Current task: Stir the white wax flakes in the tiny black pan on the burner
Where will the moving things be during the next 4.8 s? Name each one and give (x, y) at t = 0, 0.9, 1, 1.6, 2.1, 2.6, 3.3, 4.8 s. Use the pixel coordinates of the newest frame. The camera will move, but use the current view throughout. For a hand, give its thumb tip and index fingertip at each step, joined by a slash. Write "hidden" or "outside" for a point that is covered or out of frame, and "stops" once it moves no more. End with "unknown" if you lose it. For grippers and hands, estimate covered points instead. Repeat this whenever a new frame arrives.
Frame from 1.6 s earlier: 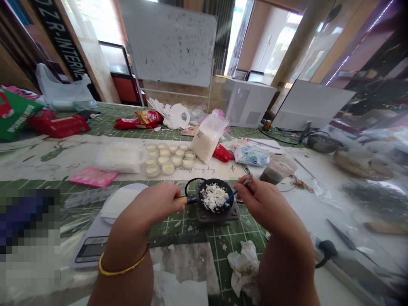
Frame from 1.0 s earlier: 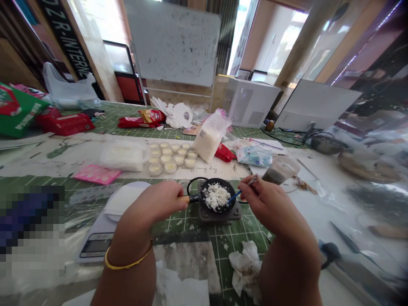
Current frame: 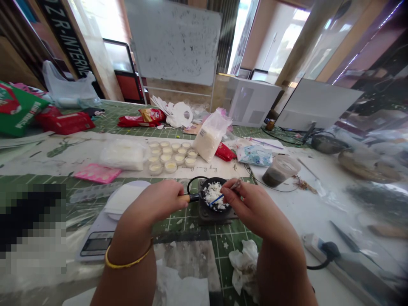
thin blue stirring stick: (224, 195) (221, 190) (223, 189) (225, 182) (221, 185) (226, 178) (232, 180) (231, 180)
right hand: (228, 189)/(228, 197) (224, 186)/(222, 193) (224, 185)/(221, 191) (225, 180)/(222, 185) (225, 181)/(221, 186) (229, 176)/(225, 181) (235, 176)/(231, 183) (231, 178)/(226, 182)

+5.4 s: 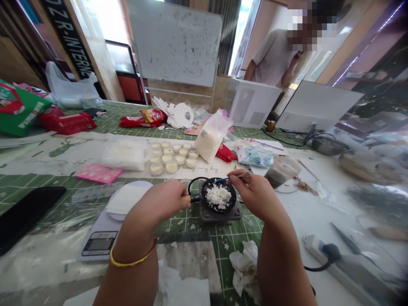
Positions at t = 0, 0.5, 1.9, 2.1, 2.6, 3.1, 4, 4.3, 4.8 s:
thin blue stirring stick: (230, 178) (235, 185) (244, 188) (243, 189) (238, 195) (241, 196) (234, 196) (233, 195) (231, 192)
right hand: (232, 178)/(227, 181) (237, 181)/(232, 186) (247, 183)/(245, 192) (245, 185)/(244, 195) (239, 191)/(237, 200) (240, 190)/(239, 199) (236, 191)/(235, 200) (236, 191)/(236, 201) (232, 189)/(231, 196)

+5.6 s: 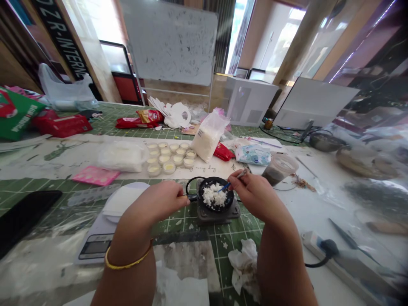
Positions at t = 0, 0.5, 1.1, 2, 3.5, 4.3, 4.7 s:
thin blue stirring stick: (229, 184) (232, 178) (231, 179) (221, 179) (226, 186) (231, 190) (233, 184)
right hand: (232, 177)/(231, 187) (235, 173)/(233, 181) (233, 174)/(230, 181) (225, 176)/(220, 180) (232, 179)/(230, 192) (236, 182)/(235, 195) (236, 178)/(235, 189)

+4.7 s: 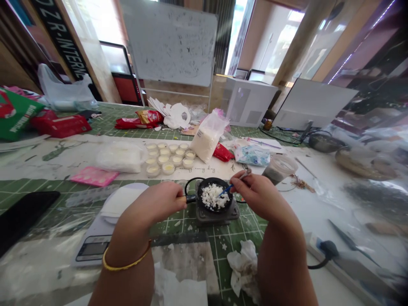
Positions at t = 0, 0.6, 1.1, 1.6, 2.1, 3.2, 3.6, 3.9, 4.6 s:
thin blue stirring stick: (232, 185) (234, 178) (227, 183) (222, 185) (227, 180) (226, 180) (228, 183) (230, 183) (228, 188)
right hand: (235, 179)/(234, 190) (234, 176)/(231, 185) (229, 180)/(227, 188) (226, 181)/(223, 187) (230, 177)/(227, 184) (229, 177)/(226, 183) (229, 179)/(226, 191) (230, 178)/(228, 191) (230, 182)/(230, 195)

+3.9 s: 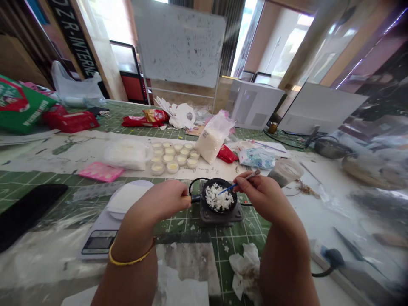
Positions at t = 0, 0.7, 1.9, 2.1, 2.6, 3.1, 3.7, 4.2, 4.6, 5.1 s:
thin blue stirring stick: (236, 184) (233, 189) (246, 185) (240, 185) (241, 180) (232, 179) (233, 183) (236, 183) (223, 186) (230, 184)
left hand: (190, 201)/(184, 206) (190, 201)/(184, 206) (192, 201)/(183, 206) (192, 201)/(182, 206) (192, 193)/(184, 204) (186, 171)/(182, 181) (186, 170)/(184, 169) (181, 160)/(178, 167) (192, 177)/(181, 190) (189, 203)/(184, 205)
right hand: (236, 179)/(233, 192) (236, 183)/(235, 196) (245, 177)/(243, 189) (244, 178)/(243, 189) (243, 175)/(241, 185) (234, 176)/(231, 183) (235, 179)/(231, 184) (238, 179)/(235, 186) (227, 185)/(221, 188) (233, 177)/(230, 189)

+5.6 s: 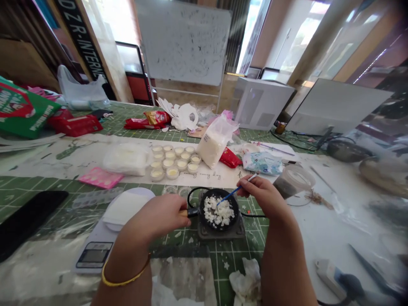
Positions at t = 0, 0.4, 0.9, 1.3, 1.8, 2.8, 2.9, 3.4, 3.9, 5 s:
thin blue stirring stick: (237, 190) (229, 192) (235, 192) (237, 193) (239, 192) (230, 189) (225, 192) (229, 194) (236, 190) (233, 187)
right hand: (239, 181)/(237, 187) (235, 181)/(233, 188) (239, 182)/(237, 189) (239, 182)/(238, 189) (240, 185)/(242, 195) (232, 182)/(231, 189) (231, 182)/(231, 190) (230, 186)/(231, 194) (239, 182)/(239, 190) (237, 181)/(236, 189)

